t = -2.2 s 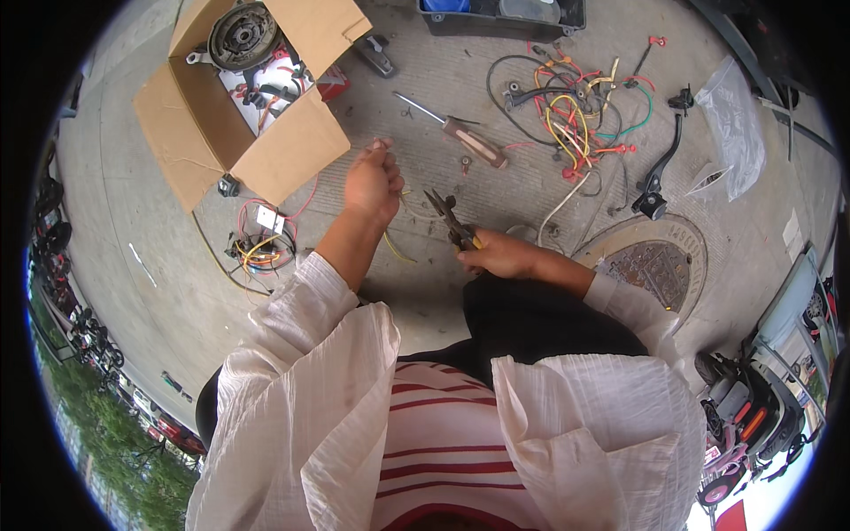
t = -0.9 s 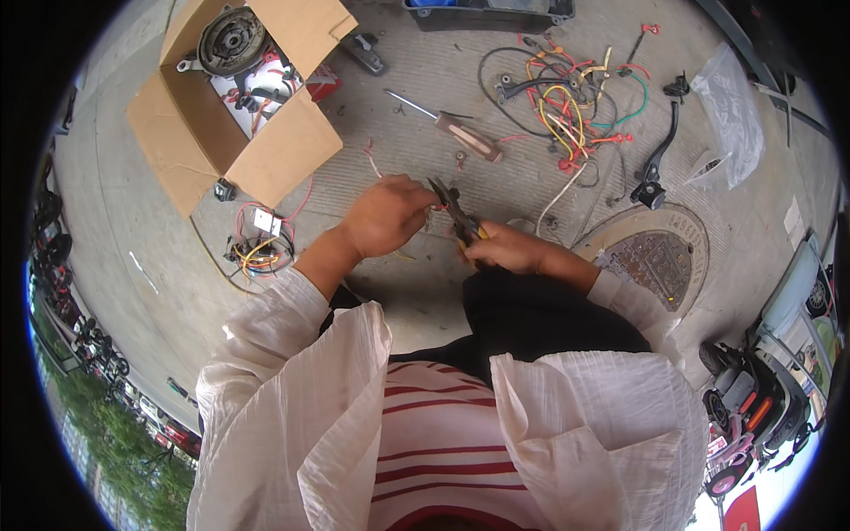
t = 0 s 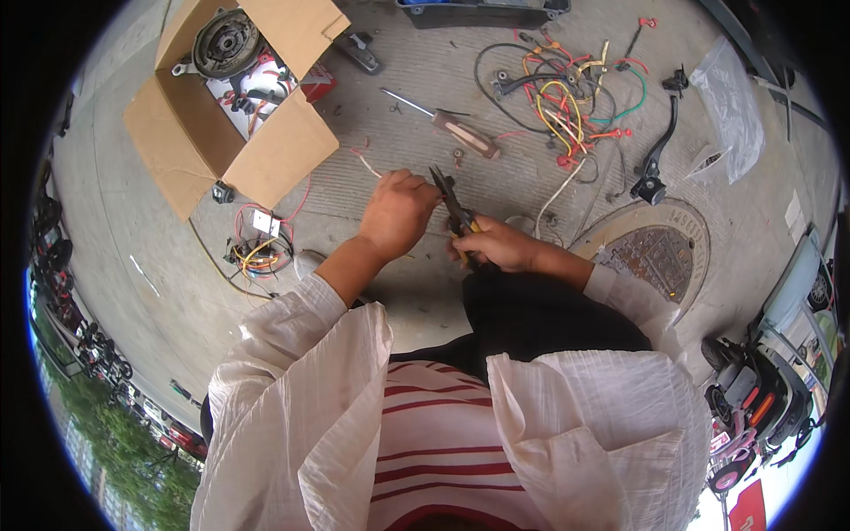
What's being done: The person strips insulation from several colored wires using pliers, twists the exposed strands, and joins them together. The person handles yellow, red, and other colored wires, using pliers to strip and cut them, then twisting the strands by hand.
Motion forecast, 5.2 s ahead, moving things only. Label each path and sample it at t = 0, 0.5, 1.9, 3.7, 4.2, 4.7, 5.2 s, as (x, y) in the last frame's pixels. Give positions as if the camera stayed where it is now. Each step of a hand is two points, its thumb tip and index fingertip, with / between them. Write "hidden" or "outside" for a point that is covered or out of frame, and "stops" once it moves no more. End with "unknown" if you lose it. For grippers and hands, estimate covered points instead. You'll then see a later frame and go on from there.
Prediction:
yellow-handled pliers: (457, 211) (462, 202) (478, 202) stops
short red wire: (440, 199) (445, 195) (428, 187) (401, 208) (397, 200) (382, 205) (325, 149)
white wire sleeve: (371, 167) (377, 165) hidden (428, 201) (428, 195) (433, 196) (488, 153)
left hand: (435, 202)/(435, 198) (440, 197)/(439, 194) (414, 194)/(415, 206) (400, 211)/(398, 227) (388, 206)/(389, 203) (381, 204)/(381, 197) (300, 171)/(299, 172)
right hand: (456, 242)/(444, 232) (453, 221)/(465, 241) (450, 184)/(446, 171) (453, 202)/(454, 196) (454, 198)/(456, 189) (453, 201)/(456, 192) (502, 177)/(510, 175)

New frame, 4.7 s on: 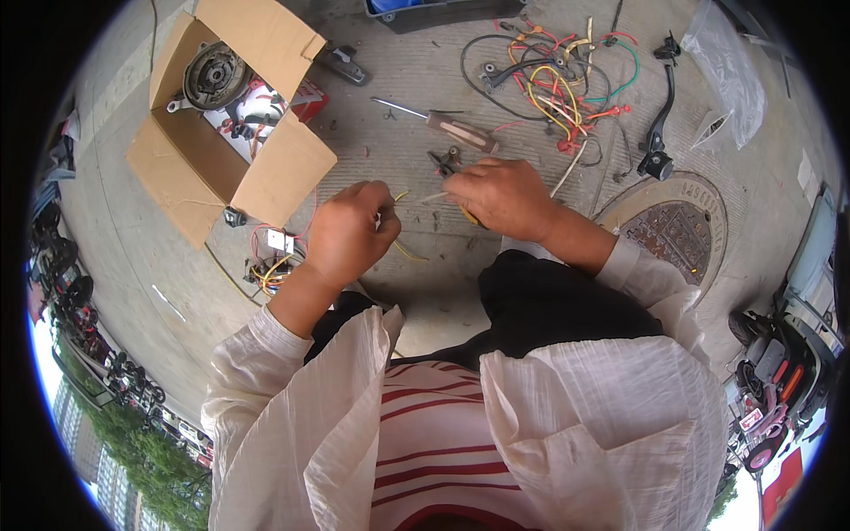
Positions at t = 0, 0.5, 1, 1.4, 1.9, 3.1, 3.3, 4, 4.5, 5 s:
short red wire: (385, 212) (323, 165) (408, 187) (418, 185) (423, 180) (441, 172) (439, 171) (437, 175) (442, 180) (438, 186)
white wire sleeve: (432, 198) (484, 148) (427, 238) stops
left hand: (384, 212)/(383, 205) (302, 189)/(301, 191) (383, 194)/(390, 189) (397, 192)/(394, 189) (409, 196)/(403, 173) (435, 178)/(432, 178) (430, 177)/(428, 178) (429, 173)/(431, 173) (436, 178)/(430, 178) (432, 194)/(427, 202)
right hand: (456, 200)/(458, 190) (503, 170)/(511, 166) (429, 191)/(420, 180) (439, 183)/(437, 175) (440, 189)/(442, 198) (449, 170)/(446, 178) (446, 177)/(445, 175) (452, 168)/(444, 171) (448, 181)/(454, 174) (450, 183)/(445, 173)

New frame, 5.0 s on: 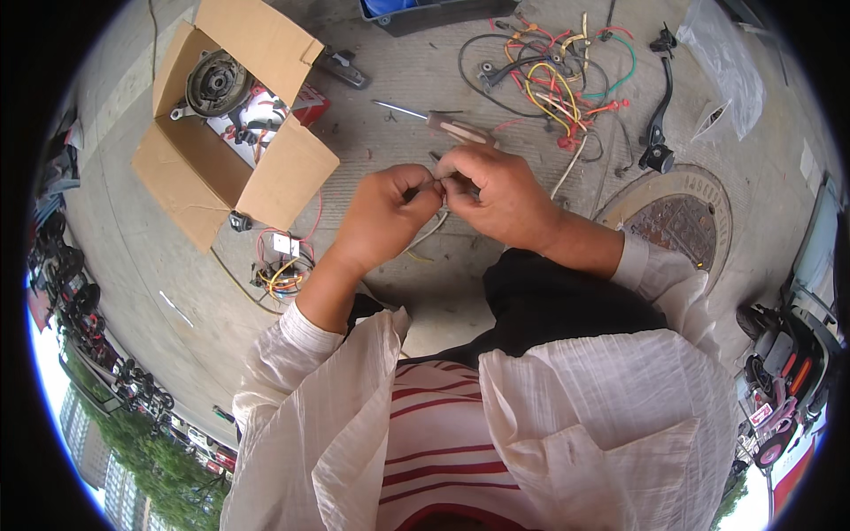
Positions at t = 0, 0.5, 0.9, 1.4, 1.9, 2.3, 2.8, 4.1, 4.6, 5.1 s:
short red wire: (440, 185) (495, 172) (455, 154) (446, 170) (453, 171) (462, 157) (449, 190) (456, 165) (445, 220) (455, 239)
left hand: (433, 193)/(429, 201) (461, 229)/(454, 235) (432, 180)/(438, 200) (433, 181)/(440, 198) (402, 161)/(408, 183) (407, 153)/(414, 177) (399, 142)/(399, 169) (440, 180)/(442, 205) (393, 152)/(387, 178) (405, 156)/(403, 178)
right hand: (451, 181)/(445, 172) (515, 119)/(505, 123) (506, 139)/(495, 127) (455, 180)/(447, 158) (470, 151)/(472, 158) (479, 143)/(477, 155) (444, 180)/(440, 177) (456, 177)/(456, 179) (476, 186)/(460, 156) (454, 198)/(457, 185)

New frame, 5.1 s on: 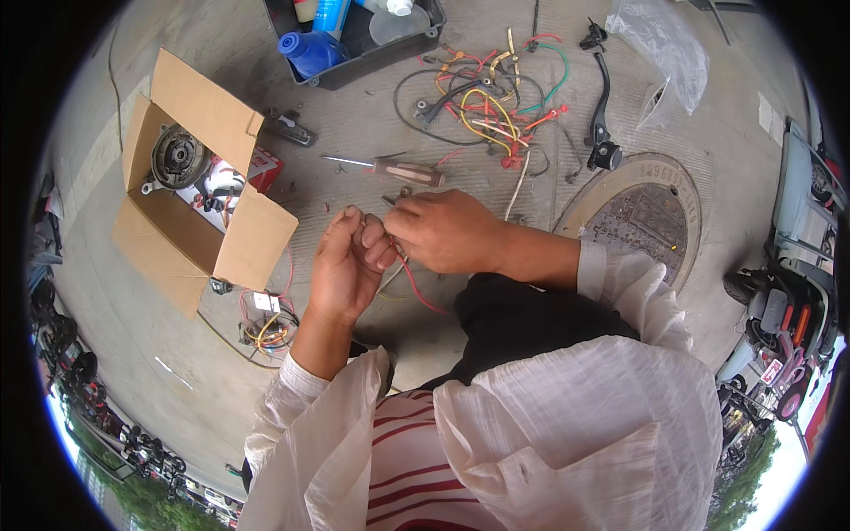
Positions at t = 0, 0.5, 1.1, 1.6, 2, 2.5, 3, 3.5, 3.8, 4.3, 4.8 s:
short red wire: (410, 279) (391, 285) (392, 213) (385, 190) (398, 189) (381, 220) (363, 209) (348, 175) (382, 176) (368, 169) (382, 175)
left hand: (351, 210)/(352, 232) (341, 194)/(338, 218) (334, 156)/(361, 175) (384, 185)/(395, 195) (395, 196)/(410, 202) (360, 163)/(375, 164) (333, 159)/(345, 159) (344, 166)/(359, 168) (379, 180)/(389, 181) (365, 174)/(377, 175) (379, 179)/(389, 183)
right hand: (405, 241)/(405, 228) (401, 267)/(406, 251) (390, 214)/(391, 213) (391, 191)/(394, 188) (406, 164)/(404, 171) (413, 141)/(409, 168) (386, 242)/(392, 247) (394, 196)/(394, 179) (398, 166)/(394, 141) (400, 181)/(404, 184) (403, 173)/(398, 170)

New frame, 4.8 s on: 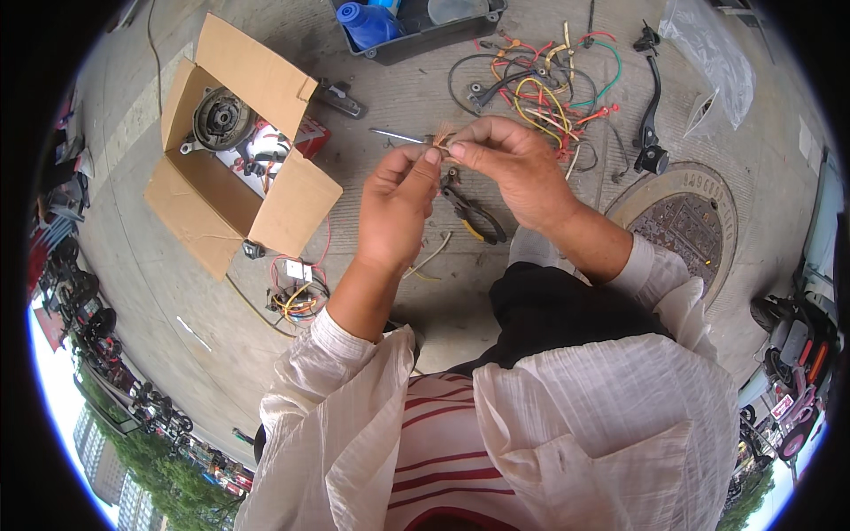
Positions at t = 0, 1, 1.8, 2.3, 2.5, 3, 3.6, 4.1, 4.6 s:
short red wire: (436, 150) (452, 197) (432, 193) (437, 192) (444, 192) (425, 167) (441, 207) (450, 250) (401, 206)
left hand: (432, 153)/(441, 159) (454, 199)/(460, 204) (440, 195)/(434, 200) (441, 197)/(435, 203) (444, 194)/(440, 203) (423, 166)/(430, 169) (443, 206)/(453, 207) (441, 247)/(445, 249) (398, 208)/(408, 213)
right hand: (458, 150)/(451, 147) (463, 174)/(464, 177) (459, 185)/(460, 172) (455, 187)/(454, 180) (456, 182)/(457, 176) (463, 167)/(465, 157) (453, 182)/(454, 183) (463, 220)/(462, 219) (578, 111)/(575, 111)

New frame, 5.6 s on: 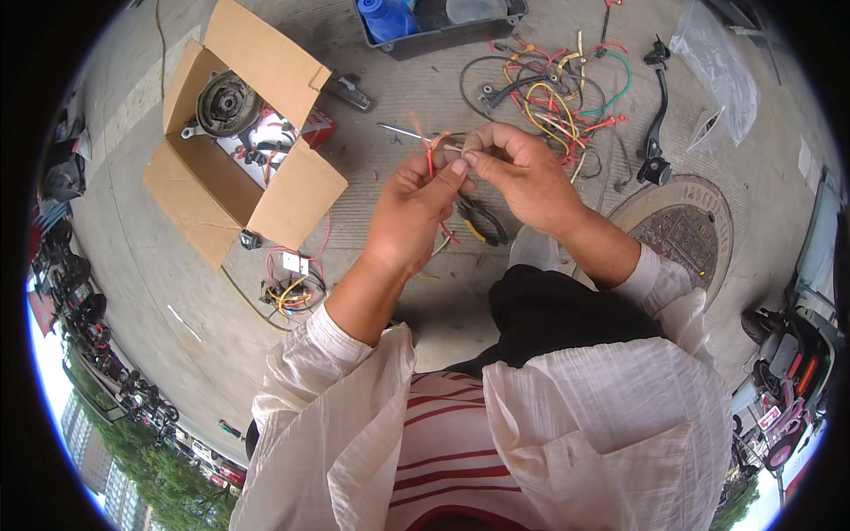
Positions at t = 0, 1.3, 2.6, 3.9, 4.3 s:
short red wire: (432, 173) (391, 167) hidden (420, 171) (424, 171)
left hand: (456, 159)/(466, 163) (429, 146)/(439, 150) (467, 193)/(462, 181) (441, 160)/(449, 169) (451, 168)/(455, 177)
right hand: (469, 158)/(468, 160) (462, 206)/(460, 195) (458, 189)/(457, 183) (457, 159)/(458, 155) (459, 155)/(459, 155)

